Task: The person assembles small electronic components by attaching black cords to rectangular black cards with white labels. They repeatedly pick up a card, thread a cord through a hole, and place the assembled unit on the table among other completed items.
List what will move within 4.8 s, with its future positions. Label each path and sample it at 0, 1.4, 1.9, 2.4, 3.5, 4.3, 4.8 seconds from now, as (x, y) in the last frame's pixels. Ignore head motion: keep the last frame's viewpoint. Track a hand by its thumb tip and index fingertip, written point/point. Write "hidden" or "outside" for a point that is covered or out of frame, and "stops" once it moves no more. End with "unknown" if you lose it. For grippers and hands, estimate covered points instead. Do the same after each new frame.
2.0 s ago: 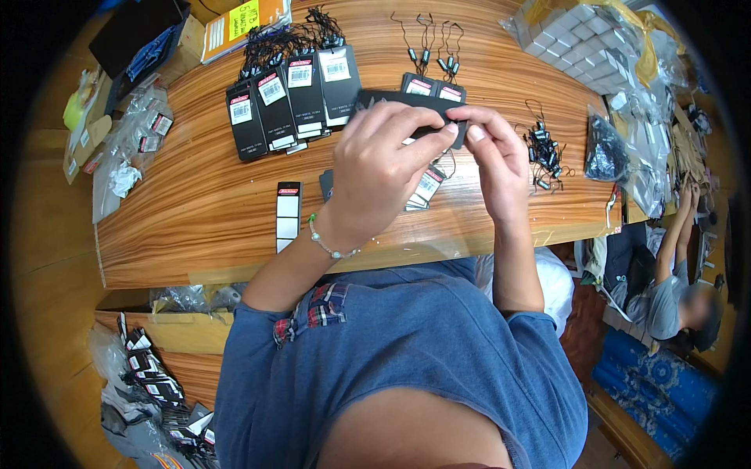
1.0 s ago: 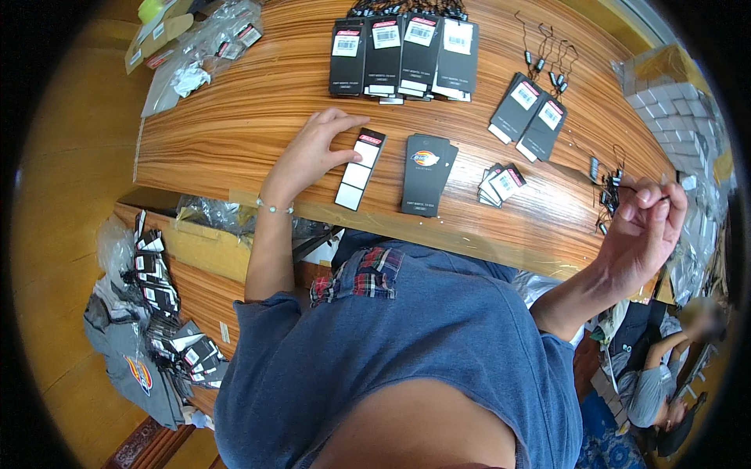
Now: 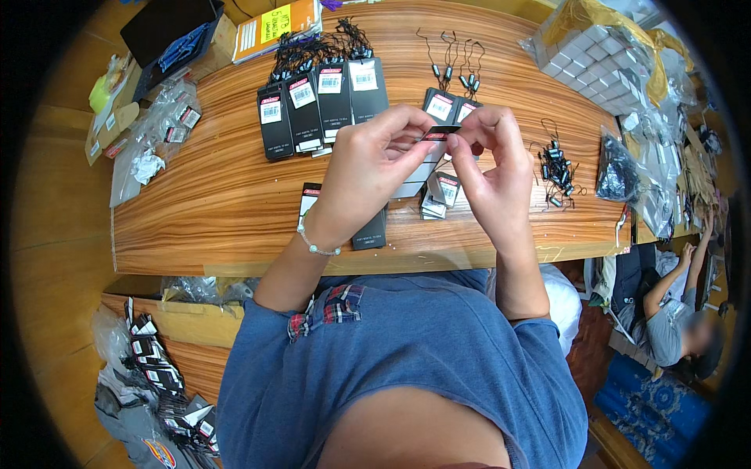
black card with barcode tag: (438, 188) (418, 187) (484, 182) (416, 146) (416, 180) (453, 167) (467, 181)
black cord with plastic seal: hidden (461, 132) (447, 134) (409, 131) (424, 152) (498, 118) (522, 127)
long white label with black grid: (420, 166) (423, 126) (394, 145) (407, 162) hidden hidden (434, 211)
left hand: (433, 143)/(431, 125) (410, 138)/(418, 128) (433, 163)/(421, 140) (409, 139)/(407, 121) (416, 145)/(417, 145) (467, 156)/(463, 116) (475, 166)/(481, 144)
right hand: (457, 138)/(467, 123) (529, 92)/(522, 87) (520, 93)/(509, 93) (482, 113)/(477, 99) (428, 154)/(436, 138) (494, 128)/(479, 135) (548, 100)/(535, 101)

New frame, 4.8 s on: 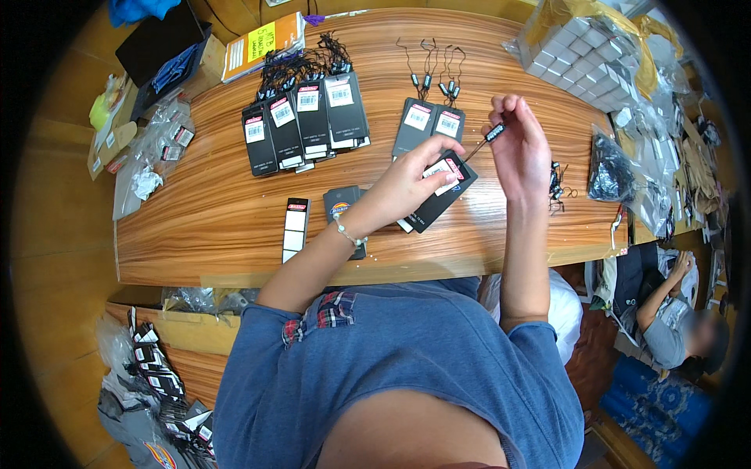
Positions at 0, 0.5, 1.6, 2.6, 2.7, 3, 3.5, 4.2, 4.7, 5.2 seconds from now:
black card with barcode tag: (440, 191) (452, 137) (442, 134) stops
black cord with plastic seal: (494, 132) (480, 72) (451, 89) stops
long white label with black grid: (407, 223) (437, 170) (432, 166) hidden hidden hidden hidden hidden hidden hidden
black logo card: (343, 208) (343, 208) (343, 208) (339, 217) (338, 219) (382, 227) (391, 220) (473, 198) (459, 223) (432, 221)
small barcode tag: hidden (423, 201) (423, 201) (426, 205) (419, 207) (388, 211) (391, 204) (482, 195) (466, 215) (442, 204)
black cord with plastic seal: hidden hidden hidden hidden hidden hidden (542, 159) (491, 173) (477, 192) (456, 183)
left hand: (452, 175)/(459, 153) (455, 113)/(452, 96) (318, 216)/(312, 191) (341, 205)/(334, 184) (342, 205)/(337, 184) (379, 212)/(379, 187) (386, 205)/(386, 187) (471, 190)/(476, 184) (460, 211)/(465, 200) (437, 200)/(443, 187)
right hand: (523, 102)/(509, 104) (525, 11)/(514, 13) (454, 39)/(460, 47) (426, 201)/(432, 190) (422, 203)/(428, 192) (422, 197)/(432, 181) (543, 169)/(551, 167) (506, 173)/(505, 151) (540, 193)/(541, 157) (549, 157)/(547, 147)

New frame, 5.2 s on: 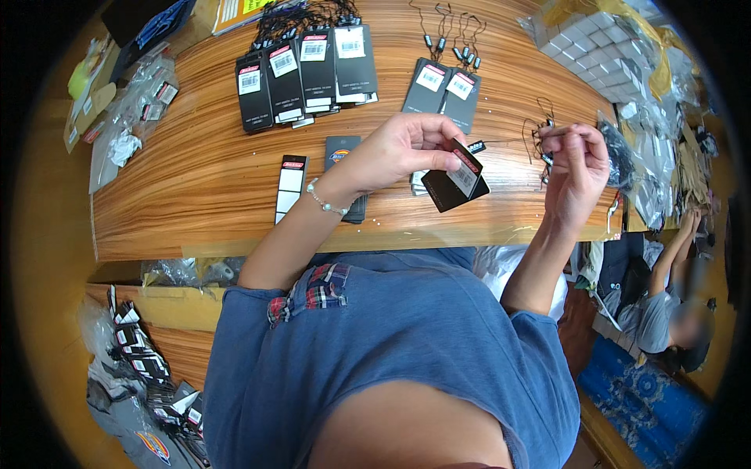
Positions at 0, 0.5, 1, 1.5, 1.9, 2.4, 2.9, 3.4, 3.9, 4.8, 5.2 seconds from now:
black logo card: (453, 185) (454, 121) (446, 125) (456, 119) (419, 91) (457, 148) (509, 164) (472, 175) (455, 182) (432, 170) (441, 154)
small barcode tag: (465, 169) (455, 117) (451, 119) (452, 127) (452, 134) (453, 143) hidden hidden hidden hidden hidden
black cord with plastic seal: (475, 148) (477, 128) (463, 123) (462, 127) (456, 157) (471, 154) (533, 154) (509, 178) (469, 168) (440, 120) (459, 156)
long white label with black grid: (290, 189) (290, 189) (290, 189) (290, 189) (290, 189) (290, 189) (290, 189) (285, 194) (296, 171) (402, 156) (454, 119)
left hand: (459, 163)/(465, 151) (448, 119)/(445, 100) (447, 120)/(445, 107) (441, 134)/(450, 122) (446, 139)/(458, 133) (447, 144)/(462, 115) (290, 180)/(287, 152) (282, 174)/(278, 160) (286, 147)/(276, 126) (420, 136)/(422, 119) (427, 130)/(440, 118)
right hand: (574, 136)/(573, 126) (476, 132)/(477, 133) (464, 125)/(469, 127) (467, 127)/(460, 129) (481, 133)/(479, 116) (583, 118)/(579, 109) (587, 172)/(593, 134) (561, 162)/(563, 134) (516, 164)/(520, 134) (450, 130)/(462, 101) (463, 112)/(462, 74)

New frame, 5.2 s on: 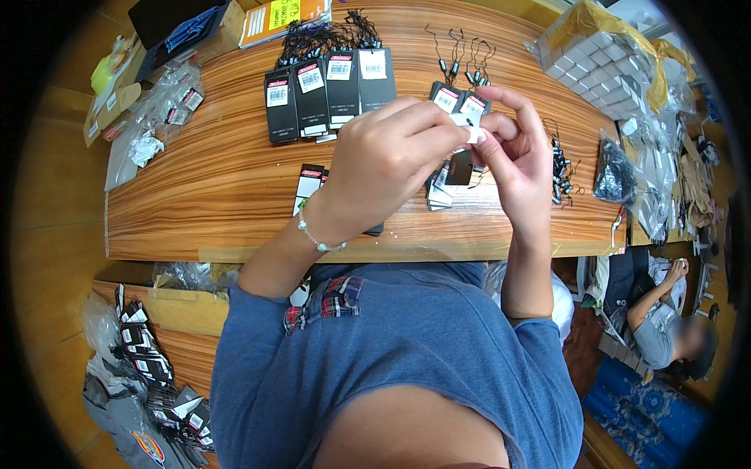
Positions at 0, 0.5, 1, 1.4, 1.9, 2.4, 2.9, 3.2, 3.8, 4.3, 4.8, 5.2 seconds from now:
black logo card: (459, 168) (459, 153) (471, 180) (441, 150) (430, 123) (450, 153) (444, 147) (446, 167) (421, 193) (457, 179) (445, 125) (444, 112)
small barcode tag: hidden hidden hidden (451, 138) (425, 124) (451, 147) (446, 145) (448, 164) (426, 188) (442, 146) (455, 111) (451, 95)
black cord with plastic seal: (474, 170) (499, 121) (489, 105) (495, 107) (444, 116) (435, 103) (438, 107) (440, 113) (431, 144) (488, 121) (488, 68) (473, 55)
long white label with black grid: (472, 136) (451, 150) (441, 138) (492, 156) (466, 165) (464, 140) hidden hidden hidden hidden (434, 153) (432, 137)
left hand: (447, 146)/(459, 135) (441, 137)/(455, 129) (474, 163)/(460, 123) (452, 132)/(458, 111) (454, 128)/(442, 116) (451, 111)/(438, 104) (448, 114)/(440, 115) (447, 117)/(440, 121) (443, 152)/(439, 162) (469, 150)/(467, 114) (454, 102)/(459, 90) (446, 90)/(448, 83)
right hand: (478, 130)/(477, 96) (559, 104)/(551, 102) (546, 104)/(536, 96) (566, 106)/(555, 98) (575, 109)/(564, 104) (490, 118)/(489, 97) (467, 130)/(477, 106) (462, 132)/(470, 111) (447, 164)/(468, 145) (475, 132)/(464, 139) (541, 16)/(530, 25) outside/(495, 10)

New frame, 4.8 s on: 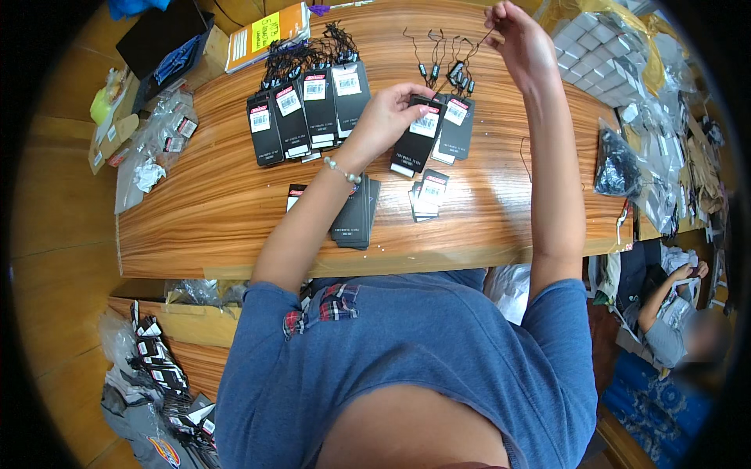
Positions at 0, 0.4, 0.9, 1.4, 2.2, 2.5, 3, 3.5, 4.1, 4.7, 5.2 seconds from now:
black logo card: (417, 136) (422, 119) stops
small barcode tag: (425, 121) (427, 101) stops
black cord with plastic seal: (455, 70) (447, 56) (435, 74) stops
long white label with black grid: (402, 169) (408, 148) (410, 151) hidden hidden hidden hidden hidden hidden hidden hidden
black logo card: (351, 217) (351, 217) (351, 217) (351, 217) (351, 217) (337, 206) (393, 206) (409, 201) (402, 203) (403, 209) (412, 211)
small barcode tag: (432, 191) (432, 191) (432, 191) (432, 191) (430, 189) (421, 198) (394, 190) (406, 190) (400, 193) (403, 198) (414, 201)
black cord with plastic seal: hidden hidden hidden hidden hidden hidden hidden hidden (554, 177) (578, 164) (587, 169)
left hand: (430, 109)/(435, 96) (426, 96)/(428, 88) (414, 116)/(409, 94) (367, 197)/(361, 162) (345, 203)/(337, 167) (342, 193)/(334, 167) (384, 191)/(383, 164) (394, 189)/(394, 173) (391, 191)/(391, 175) (394, 195)/(394, 180) (405, 198)/(409, 184)
right hand: (509, 5)/(498, 16) outside/(466, 5) (441, 23)/(437, 31) (453, 35)/(452, 33) (437, 189)/(446, 178) (429, 194)/(434, 183) (495, 166)/(498, 160) (552, 180)/(556, 178) (549, 178)/(553, 173) (576, 164)/(576, 151) (576, 161)/(581, 157)

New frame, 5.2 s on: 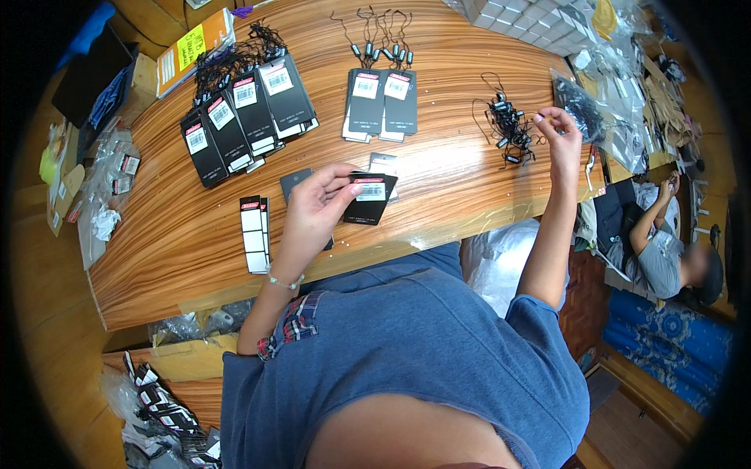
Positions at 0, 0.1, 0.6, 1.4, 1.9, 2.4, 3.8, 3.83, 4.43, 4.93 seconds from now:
black logo card: (368, 200) (381, 193) (447, 184) (387, 160) (381, 145) (387, 135) (399, 136) (399, 136) (356, 113) (354, 126)
small barcode tag: (370, 189) (381, 187) (451, 180) (386, 150) (379, 141) (381, 138) (392, 139) (392, 139) hidden hidden
black cord with plastic seal: (549, 122) (563, 125) (460, 142) (488, 109) (403, 134) (402, 136) (394, 154) (393, 154) (396, 164) (397, 159)
left hand: (359, 187)/(361, 172) (370, 182)/(374, 171) (444, 177)/(451, 167) (380, 148)/(381, 129) (378, 138)/(378, 123) (380, 147)/(385, 132) (377, 145)/(395, 131) (379, 146)/(396, 132) (388, 154)/(397, 143) (381, 162)/(391, 151)
right hand: (536, 116)/(541, 111) (543, 112)/(548, 108) (472, 131)/(470, 118) (466, 118)/(473, 100) (400, 139)/(413, 124) (403, 138)/(416, 122) (402, 142)/(407, 110) (402, 142)/(407, 109) (416, 129)/(412, 119) (409, 136)/(408, 135)

